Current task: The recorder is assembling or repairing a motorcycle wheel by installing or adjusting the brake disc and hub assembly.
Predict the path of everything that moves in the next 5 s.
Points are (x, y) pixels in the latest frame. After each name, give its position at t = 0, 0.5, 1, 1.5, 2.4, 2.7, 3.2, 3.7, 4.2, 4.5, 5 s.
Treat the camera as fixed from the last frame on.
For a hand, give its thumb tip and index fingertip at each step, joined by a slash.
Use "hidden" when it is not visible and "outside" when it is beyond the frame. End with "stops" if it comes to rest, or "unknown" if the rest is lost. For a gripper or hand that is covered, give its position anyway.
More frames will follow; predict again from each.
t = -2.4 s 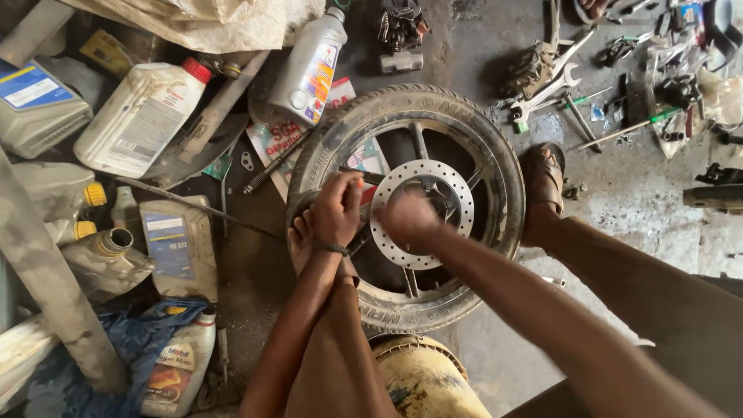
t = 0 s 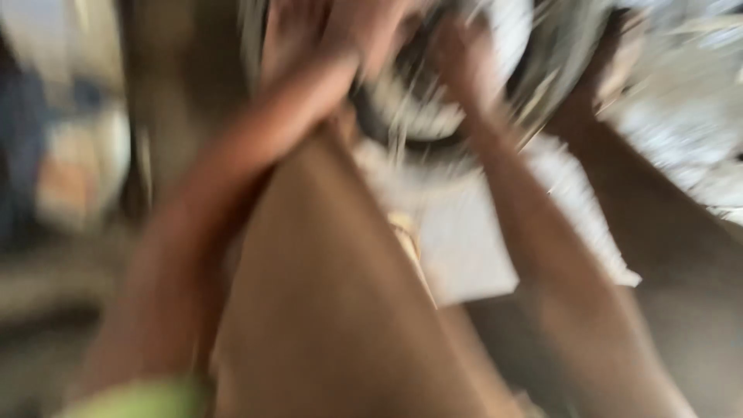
small metal Allen key: hidden (430, 42) (430, 38) (423, 48) (426, 27) (419, 35) (435, 46) (451, 56) (443, 104) (434, 87) (448, 43)
left hand: (374, 33)/(397, 9) (412, 55)/(426, 37) (409, 57)/(430, 29) (412, 50)/(429, 14) (419, 40)/(424, 16) (421, 39)/(421, 19) outside (437, 65)/(442, 41) (427, 116)/(430, 103) (423, 90)/(419, 84) (426, 21)/(406, 7)
right hand: (442, 47)/(443, 32) (434, 54)/(439, 46) (437, 58)/(440, 57) (434, 74)/(438, 62) (410, 87)/(452, 33) (429, 90)/(419, 74) (497, 41)/(510, 20) (455, 76)/(457, 72) (475, 92)/(471, 98) (441, 99)/(447, 79) (449, 58)/(454, 57)

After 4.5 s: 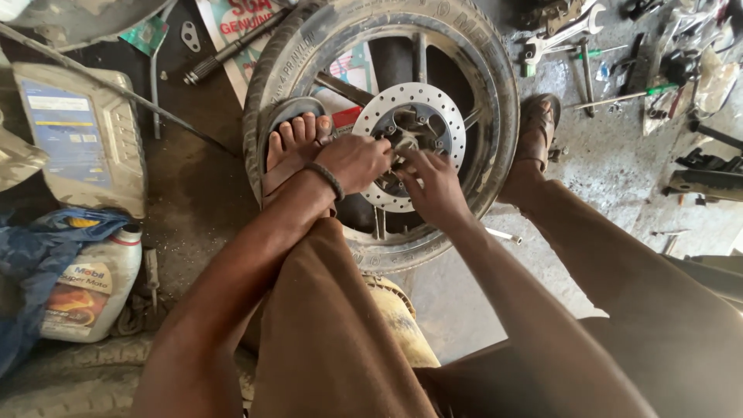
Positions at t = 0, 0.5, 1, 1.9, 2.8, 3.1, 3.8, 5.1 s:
small metal Allen key: (395, 163) (399, 127) (393, 128) (390, 121) (389, 124) (392, 125) (381, 139) hidden
left hand: (385, 166)/(382, 161) (377, 115)/(360, 106) (374, 123)/(359, 125) (370, 122)/(357, 122) (370, 123)/(357, 122) (372, 123)/(358, 122) (372, 123)/(358, 122) (358, 127)/(352, 133)
right hand: (402, 172)/(403, 155) (402, 139)/(407, 137) (397, 146)/(395, 133) (410, 137)/(396, 126) (392, 141)/(399, 137) (396, 151)/(402, 136) (382, 138)/(379, 154) (393, 146)/(388, 138)

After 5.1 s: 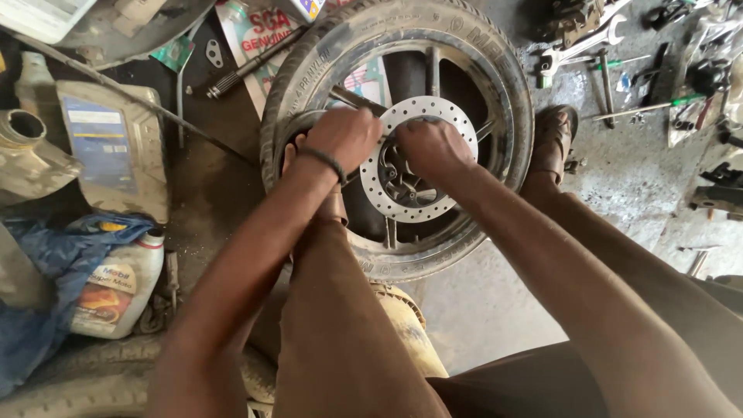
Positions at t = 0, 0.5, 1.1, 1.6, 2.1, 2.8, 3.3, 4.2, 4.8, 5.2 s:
left hand: (372, 128)/(366, 134) (401, 108)/(395, 111) (398, 105)/(404, 72) (396, 113)/(396, 99) (402, 125)/(395, 99) (399, 125)/(394, 100) (399, 124)/(395, 97) (401, 119)/(391, 103) (400, 122)/(387, 109) (396, 124)/(389, 108)
right hand: (406, 146)/(401, 139) (435, 157)/(421, 145) (410, 142)/(402, 137) (415, 138)/(422, 112) (421, 139)/(430, 131) (416, 133)/(417, 130) (430, 130)/(413, 123) (416, 129)/(407, 140) (425, 136)/(415, 131) (417, 140)/(407, 135)

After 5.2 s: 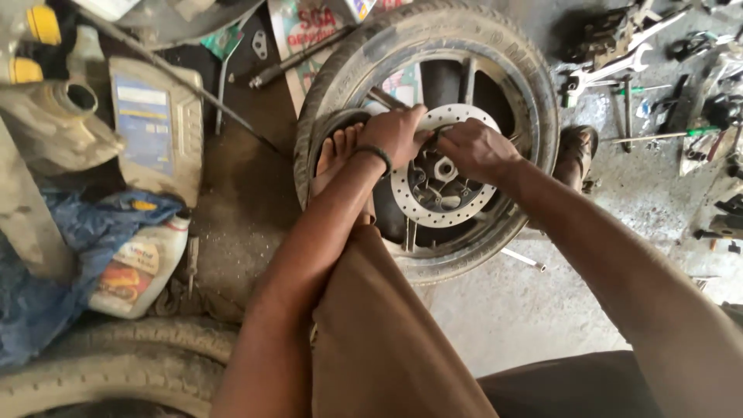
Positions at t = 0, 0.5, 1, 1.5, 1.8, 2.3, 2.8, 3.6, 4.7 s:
small metal Allen key: (434, 136) (440, 140) (445, 145) (466, 194) (471, 196) (465, 196) (463, 186) (467, 192) (428, 180)
left hand: (427, 131)/(421, 115) (428, 130)/(418, 112) (430, 136)/(421, 120) (429, 135)/(419, 121) (431, 135)/(421, 119) (433, 139)/(422, 123) (428, 139)/(417, 119) (430, 140)/(424, 114) (416, 153)/(414, 111)
right hand: (444, 148)/(434, 143) (436, 141)/(439, 150) (458, 144)/(456, 145) (467, 201)/(471, 201) (475, 199)/(478, 200) (485, 209)/(477, 199) (468, 199)/(473, 204) (468, 196)/(470, 207) (429, 188)/(435, 191)

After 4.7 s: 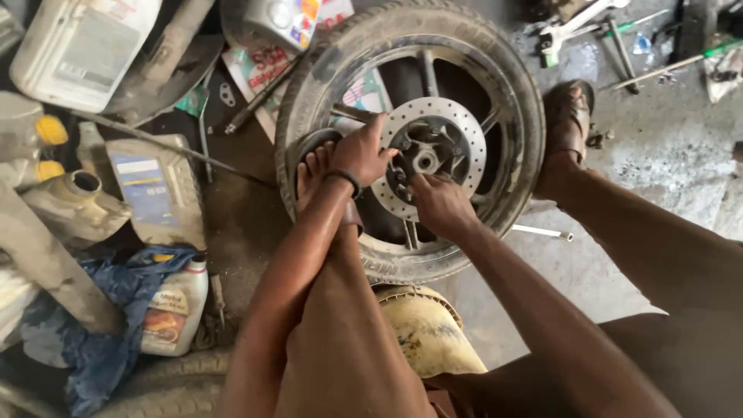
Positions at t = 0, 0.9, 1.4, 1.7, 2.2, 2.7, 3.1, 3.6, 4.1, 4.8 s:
small metal Allen key: (409, 176) (394, 164) (400, 173) (398, 172) (397, 169) (399, 176) (403, 174) (421, 155) (441, 134) (433, 131)
right hand: (410, 185)/(419, 185) (421, 174)/(402, 169) (417, 172)/(409, 176) (416, 175)/(412, 176) (414, 171)/(414, 170) (403, 180)/(407, 185) (401, 178)/(408, 186) (429, 179)/(430, 185) (445, 138)/(452, 137) (462, 131)/(445, 130)

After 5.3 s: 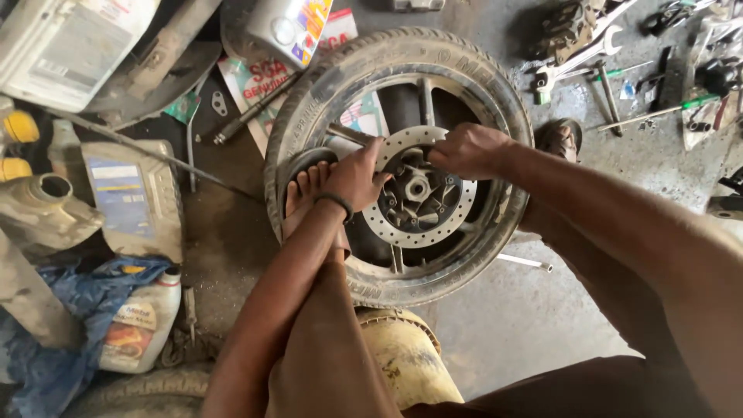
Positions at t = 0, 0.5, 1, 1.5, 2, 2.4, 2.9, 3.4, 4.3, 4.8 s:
small metal Allen key: (427, 151) (423, 151) (426, 153) (423, 155) (420, 153) (419, 152) (433, 164) (446, 175) stops
right hand: (439, 168)/(452, 160) (438, 160)/(445, 154) (438, 168)/(446, 153) (428, 157)/(441, 154) (432, 152)/(441, 155) (421, 160)/(436, 156) (424, 156)/(433, 158) (460, 183)/(456, 180) (452, 176)/(449, 178) (467, 178)/(451, 177)

